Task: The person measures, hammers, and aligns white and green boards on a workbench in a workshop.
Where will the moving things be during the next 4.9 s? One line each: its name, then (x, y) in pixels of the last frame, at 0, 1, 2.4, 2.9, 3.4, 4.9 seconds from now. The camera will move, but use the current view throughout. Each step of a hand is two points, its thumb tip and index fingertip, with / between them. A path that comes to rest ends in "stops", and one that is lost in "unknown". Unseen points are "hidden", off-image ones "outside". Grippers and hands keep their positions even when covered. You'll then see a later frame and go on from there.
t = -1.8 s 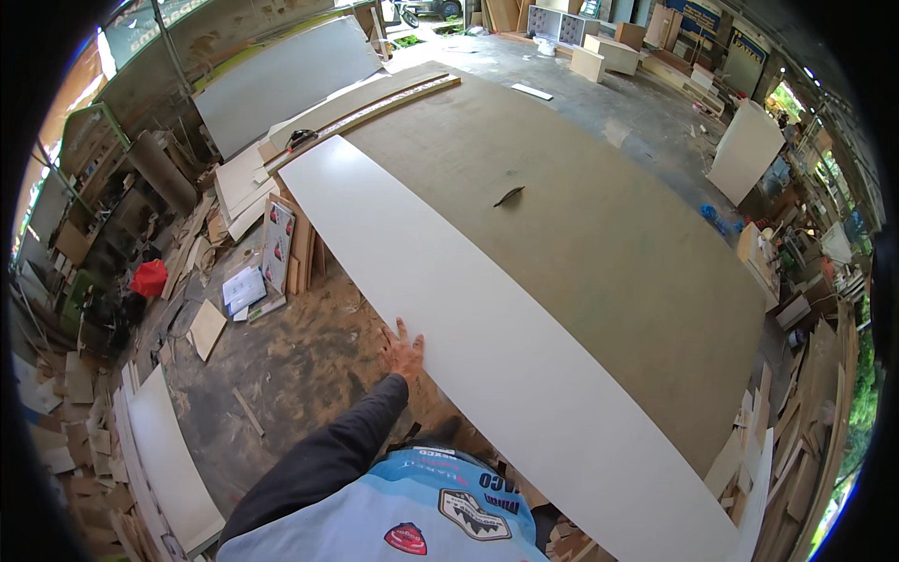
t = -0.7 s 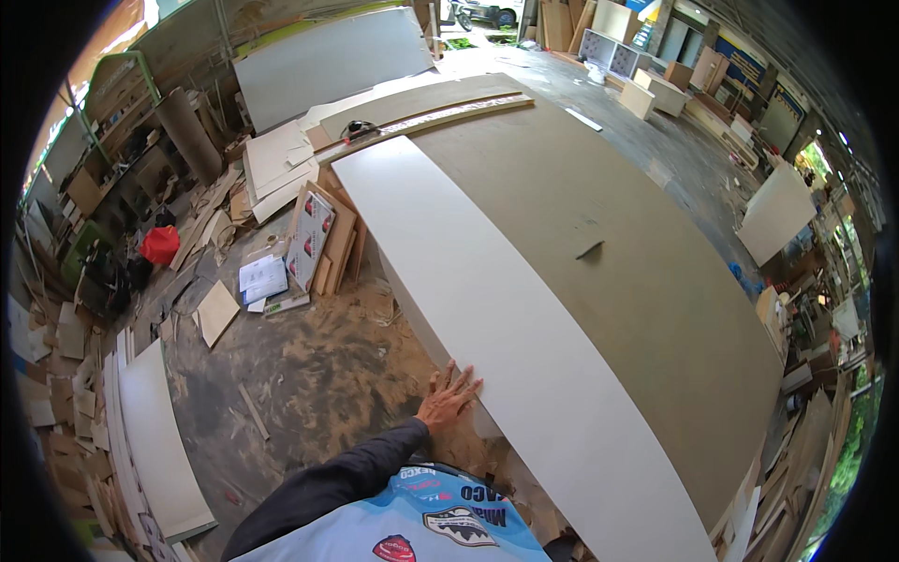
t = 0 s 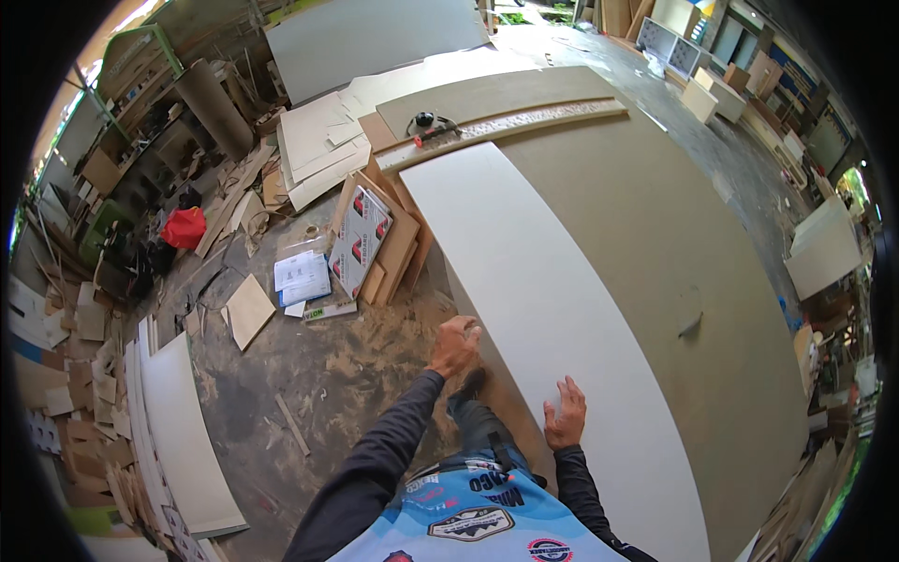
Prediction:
long white board: (583, 351) (546, 297) (539, 279) (532, 277) (550, 323) (590, 362)
left hand: (478, 328)/(472, 320) (497, 179)/(489, 167) (407, 203)/(398, 207) (406, 213)/(396, 210) (456, 283)/(486, 256) (465, 292)/(522, 269)
right hand: (547, 405)/(560, 383) (522, 328)/(541, 316) (528, 325)/(548, 320) (525, 325)/(545, 319) (529, 334)/(544, 327) (584, 527)/(617, 490)

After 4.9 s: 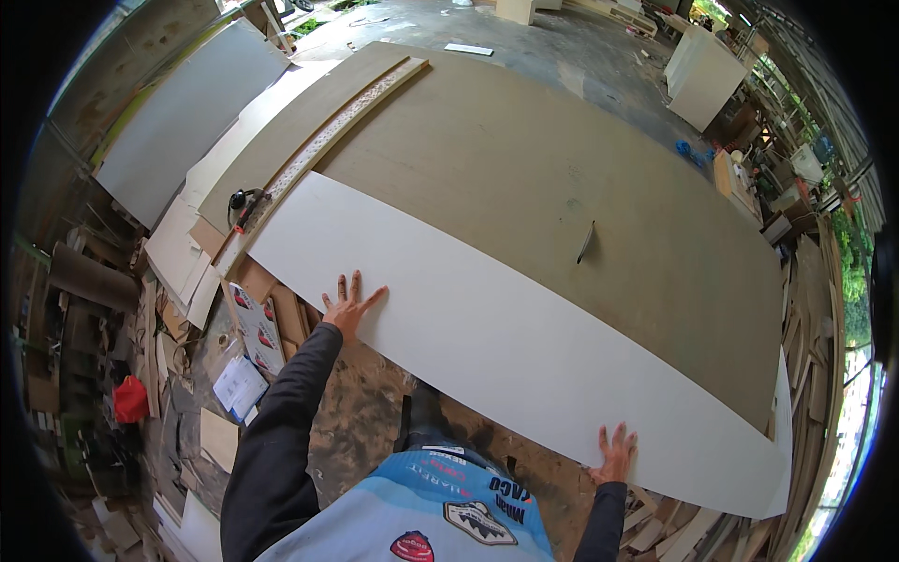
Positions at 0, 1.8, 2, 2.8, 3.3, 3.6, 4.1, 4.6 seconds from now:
long white board: (499, 334) (527, 327) (530, 322) (535, 308) (534, 306) (535, 306) (540, 303) (540, 300)
left hand: (350, 338)/(385, 288) (369, 318)/(410, 269) (376, 312)/(417, 262) (382, 301)/(422, 252) (384, 300)/(424, 250) (385, 298)/(425, 248) stops
right hand: (592, 472)/(601, 427) (605, 443)/(616, 394) (609, 438)/(620, 387) (612, 427)/(624, 376) (614, 425)/(625, 374) (615, 424)/(625, 372) (616, 422)/(626, 369) (616, 417)/(626, 366)

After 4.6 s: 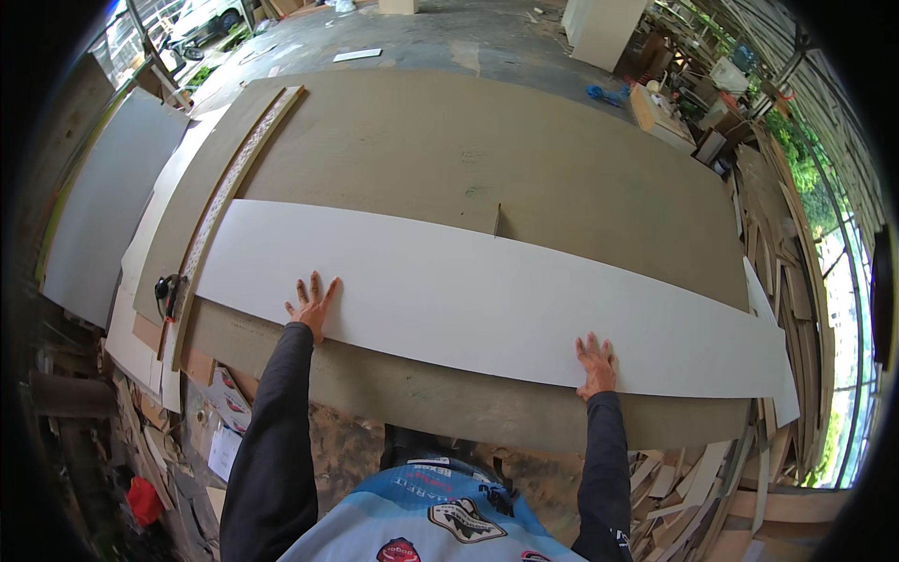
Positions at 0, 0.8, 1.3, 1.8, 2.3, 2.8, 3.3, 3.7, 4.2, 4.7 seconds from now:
long white board: (466, 302) (476, 298) (477, 299) (479, 288) (476, 281) (481, 274) (480, 270) (481, 263) (481, 258) (482, 247)
left hand: (317, 338)/(336, 277) (331, 336)/(355, 280) (327, 337)/(352, 277) (326, 326)/(351, 269) (326, 317)/(352, 262) (327, 309)/(355, 253) (329, 303)/(355, 248) (329, 296)/(357, 242) (332, 287)/(360, 235) (334, 278)/(365, 228)

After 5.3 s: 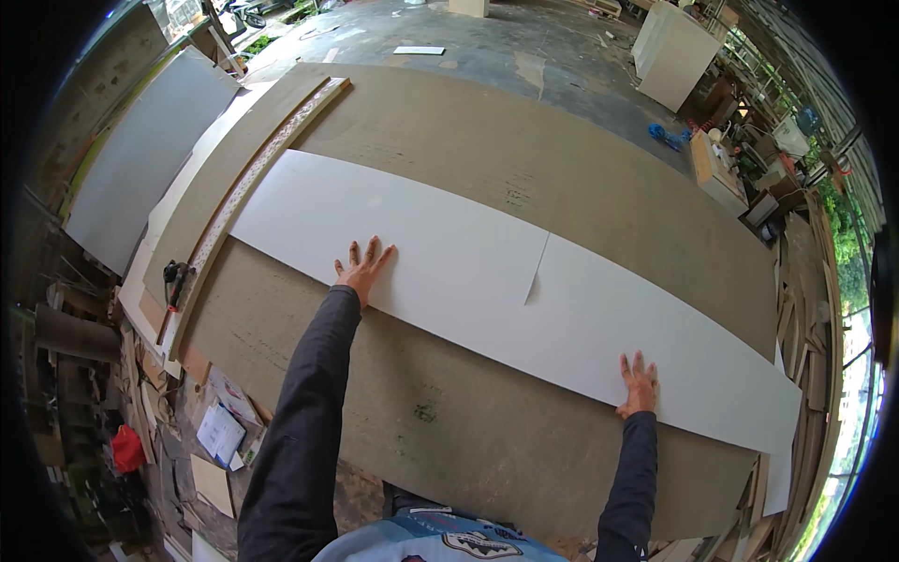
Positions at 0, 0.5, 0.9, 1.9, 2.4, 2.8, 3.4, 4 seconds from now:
long white board: (515, 294) (522, 289) (523, 281) (525, 271) (528, 263) hidden hidden (434, 168)
white board piece: hidden hidden hidden hidden hidden (669, 317) (676, 320) (693, 349)
left hand: (354, 296)/(391, 246) (357, 288)/(394, 239) (357, 283)/(396, 234) (363, 269)/(402, 221) (366, 266)/(403, 216) unknown

